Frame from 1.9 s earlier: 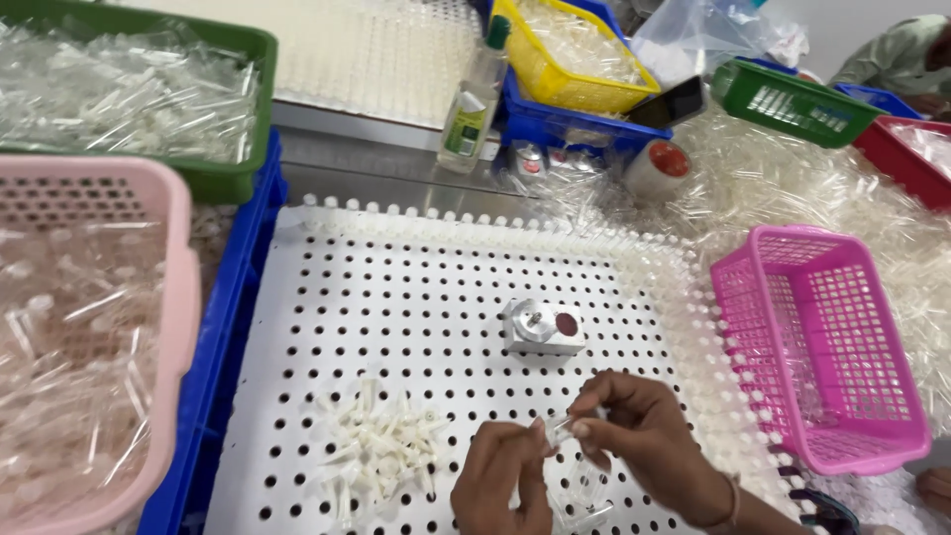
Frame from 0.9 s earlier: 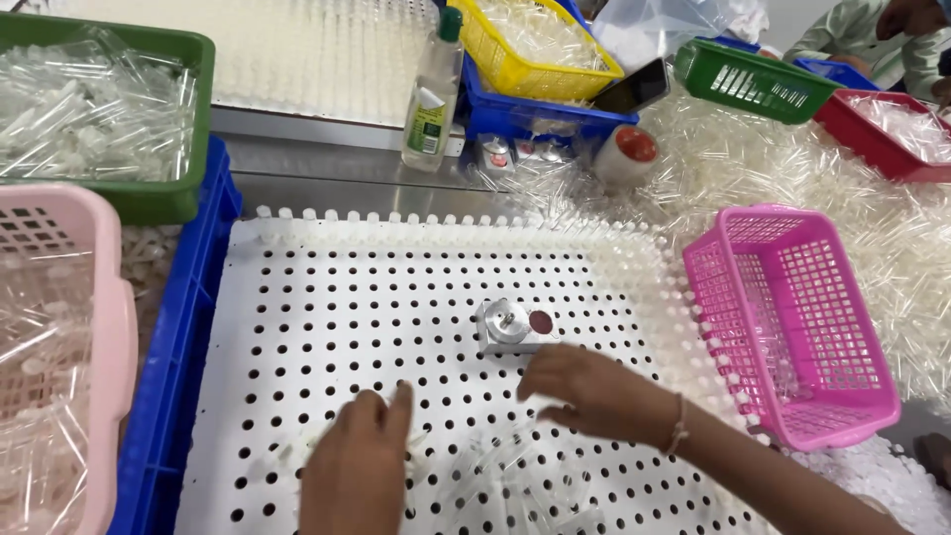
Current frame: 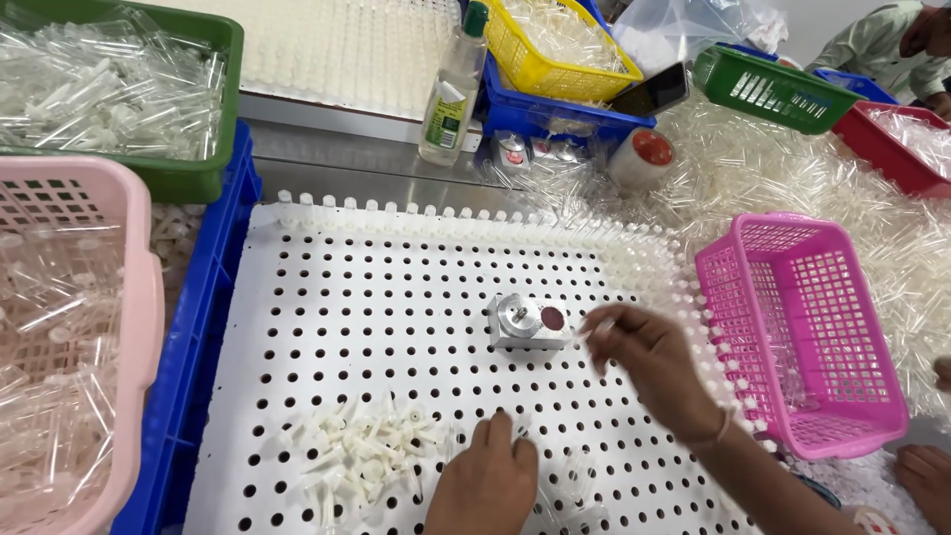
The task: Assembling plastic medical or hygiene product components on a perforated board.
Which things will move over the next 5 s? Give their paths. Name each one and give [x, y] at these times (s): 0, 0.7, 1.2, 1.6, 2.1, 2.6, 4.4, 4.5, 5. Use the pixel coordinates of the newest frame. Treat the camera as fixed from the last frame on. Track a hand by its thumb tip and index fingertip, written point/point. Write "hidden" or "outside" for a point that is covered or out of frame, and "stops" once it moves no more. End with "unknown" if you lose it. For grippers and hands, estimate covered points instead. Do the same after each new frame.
clear plastic tube: [582, 333] [577, 303] [560, 308] [545, 385] [547, 433] [663, 289] hidden hidden hidden
white applicator cap: hidden hidden hidden [523, 444] [524, 443] [676, 292] hidden hidden hidden
clear plastic tube: hidden hidden hidden hidden hidden hidden [566, 314] [566, 314] [551, 394]
right hand: [597, 340]/[586, 335] [582, 314]/[579, 291] [566, 319]/[559, 290] [562, 384]/[553, 364] [563, 434]/[557, 418] [645, 291]/[651, 278] [570, 324]/[559, 309] [566, 326]/[558, 311] [566, 401]/[562, 381]

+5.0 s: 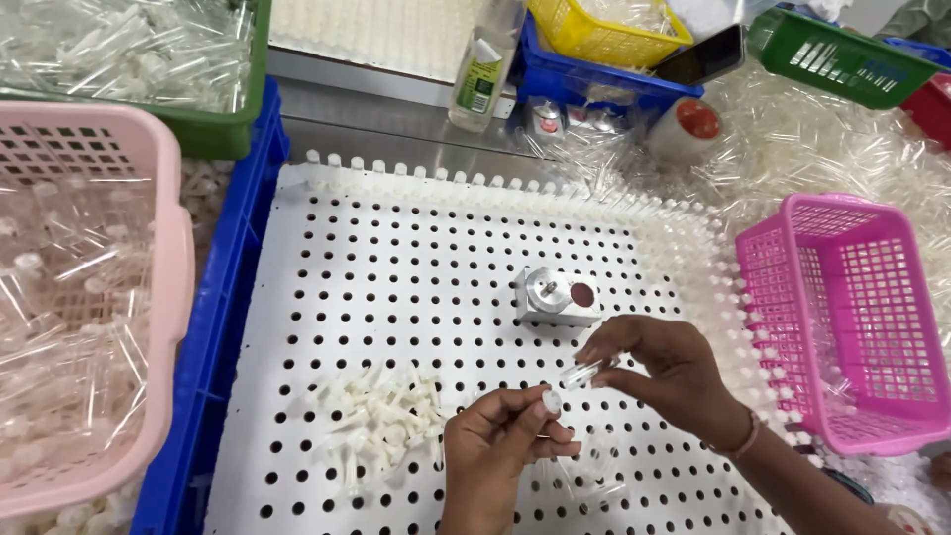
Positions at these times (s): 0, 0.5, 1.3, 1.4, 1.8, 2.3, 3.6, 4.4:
clear plastic tube: [584, 373] [604, 404] hidden hidden hidden hidden hidden hidden
white applicator cap: [551, 401] [578, 411] hidden hidden hidden hidden hidden hidden
clear plastic tube: hidden hidden hidden hidden [542, 414] [610, 291] [607, 420] hidden
left hand: [539, 403]/[549, 395] [565, 412]/[575, 410] [426, 407]/[437, 393] [429, 406]/[442, 388] [467, 461]/[481, 407] [515, 512]/[514, 513] [566, 430]/[568, 442] [437, 426]/[450, 410]
right hand: [599, 381]/[596, 361] [610, 416]/[616, 395] [674, 281]/[696, 253] [639, 316]/[645, 284] [545, 428]/[540, 414] [611, 300]/[613, 282] [619, 435]/[620, 415] [654, 314]/[657, 279]

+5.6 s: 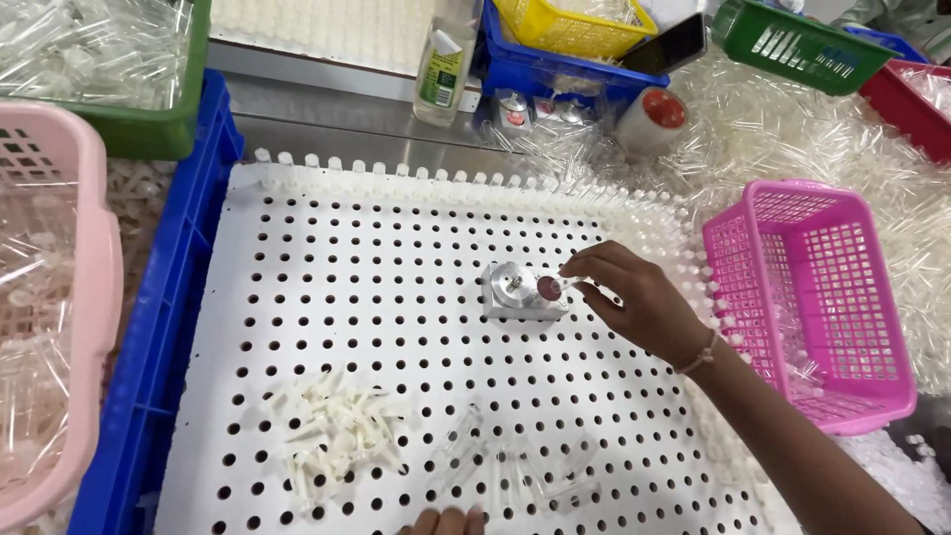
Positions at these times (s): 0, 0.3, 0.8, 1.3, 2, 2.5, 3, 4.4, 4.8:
clear plastic tube: [566, 282] [557, 287] [555, 386] [572, 409] [697, 269] hidden hidden hidden hidden
white applicator cap: hidden hidden [523, 410] [548, 425] [715, 278] hidden hidden hidden hidden
clear plastic tube: hidden hidden hidden hidden hidden hidden [454, 420] [557, 301] [554, 393]
left hand: [473, 522]/[473, 509] [501, 468]/[508, 465] [509, 415]/[520, 406] [537, 425]/[546, 422] [409, 405]/[409, 360] [379, 424]/[395, 405] [361, 413]/[382, 395] [506, 399]/[515, 387] [515, 406]/[525, 395]
right hand: [577, 290]/[565, 275] [571, 297]/[550, 280] [573, 388]/[564, 369] [597, 400]/[587, 387] [683, 270]/[689, 259] [607, 327]/[608, 299] [470, 428]/[453, 413] [565, 315]/[561, 292] [573, 399]/[564, 377]

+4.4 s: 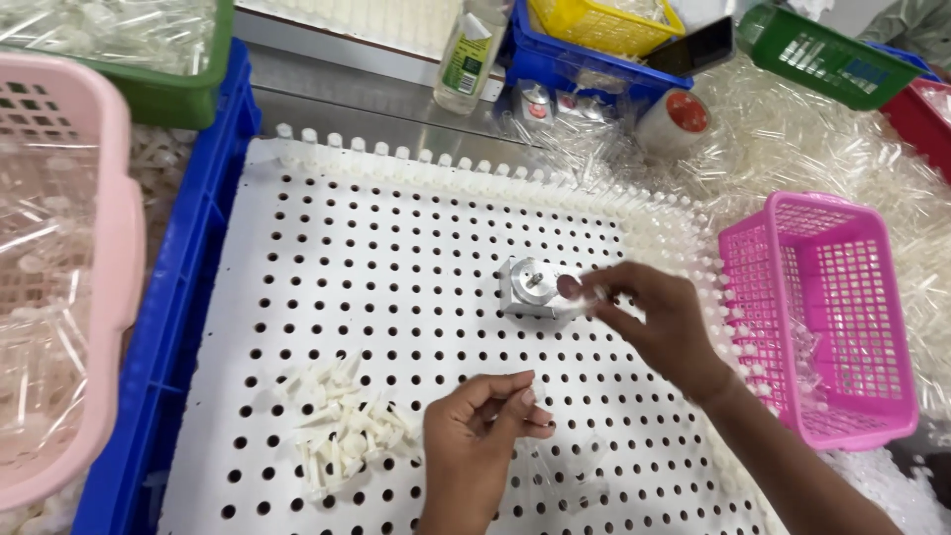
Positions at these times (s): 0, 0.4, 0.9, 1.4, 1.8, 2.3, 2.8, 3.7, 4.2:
clear plastic tube: [582, 297] [577, 390] [573, 400] hidden hidden hidden hidden hidden hidden
clear plastic tube: hidden hidden hidden hidden [579, 457] [595, 311] [581, 278] [577, 421] [603, 431]
white applicator cap: hidden hidden hidden hidden hidden hidden hidden [546, 433] [574, 444]
left hand: [527, 393]/[536, 381] [536, 400]/[546, 390] [546, 421]/[549, 401] [392, 426]/[393, 414] [437, 417]/[447, 381] [467, 490]/[473, 478] [499, 481]/[518, 459] [536, 430]/[547, 425] [559, 443]/[571, 438]
right hand: [589, 312]/[587, 289] [597, 397]/[589, 374] [602, 386]/[590, 381] [660, 299]/[669, 280] [585, 468]/[575, 448] [599, 321]/[600, 305] [586, 288]/[582, 269] [595, 432]/[590, 407] [616, 442]/[616, 418]

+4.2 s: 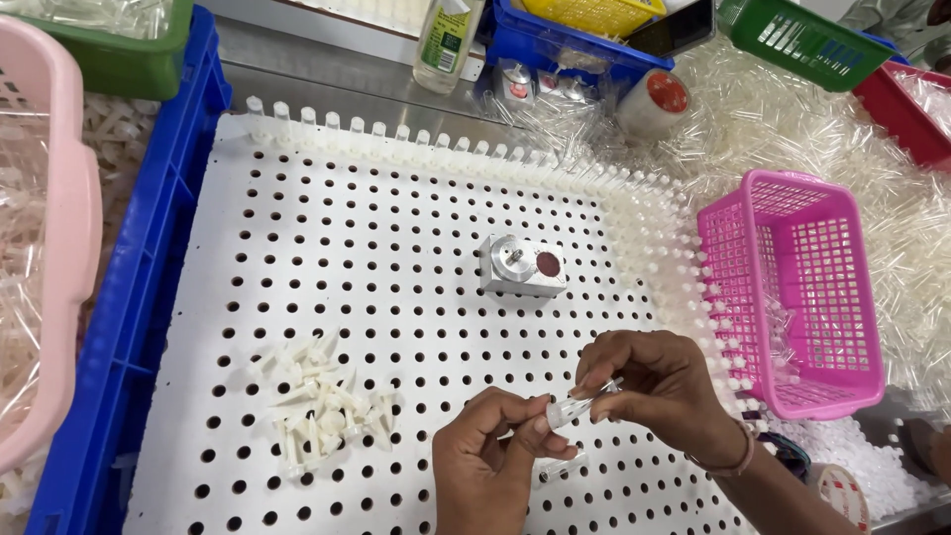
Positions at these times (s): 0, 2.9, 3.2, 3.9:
clear plastic tube: hidden [583, 262] [568, 357] [532, 439]
white applicator cap: hidden hidden [488, 436] [504, 449]
right hand: [597, 411]/[598, 388] [577, 277]/[575, 258] [575, 365]/[572, 349] [555, 446]/[551, 428]

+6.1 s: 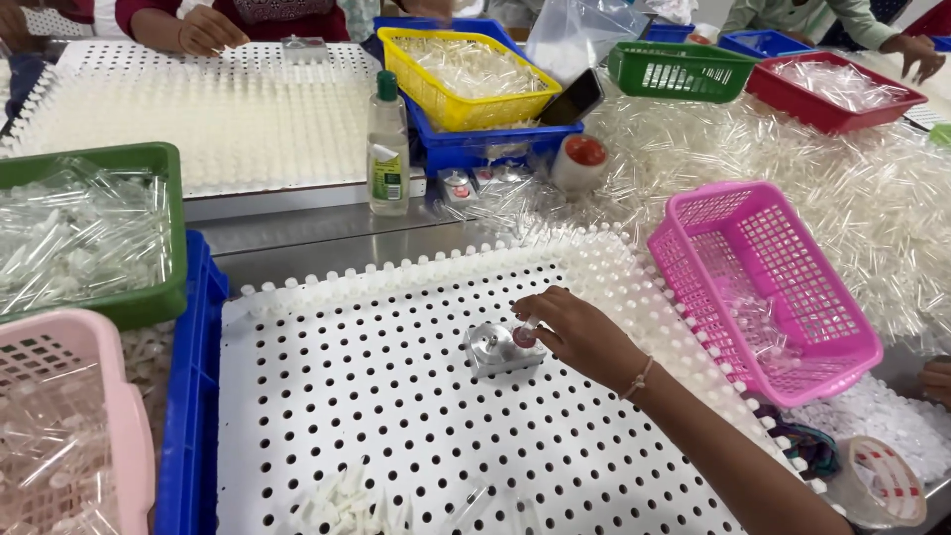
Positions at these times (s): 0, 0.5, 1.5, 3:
clear plastic tube: [529, 327] [517, 422] [526, 458] [572, 332]
white applicator cap: hidden [508, 497] [513, 469] [576, 336]
right hand: [534, 331]/[518, 310] [529, 419]/[525, 401] [548, 438]/[544, 431] [577, 331]/[575, 319]

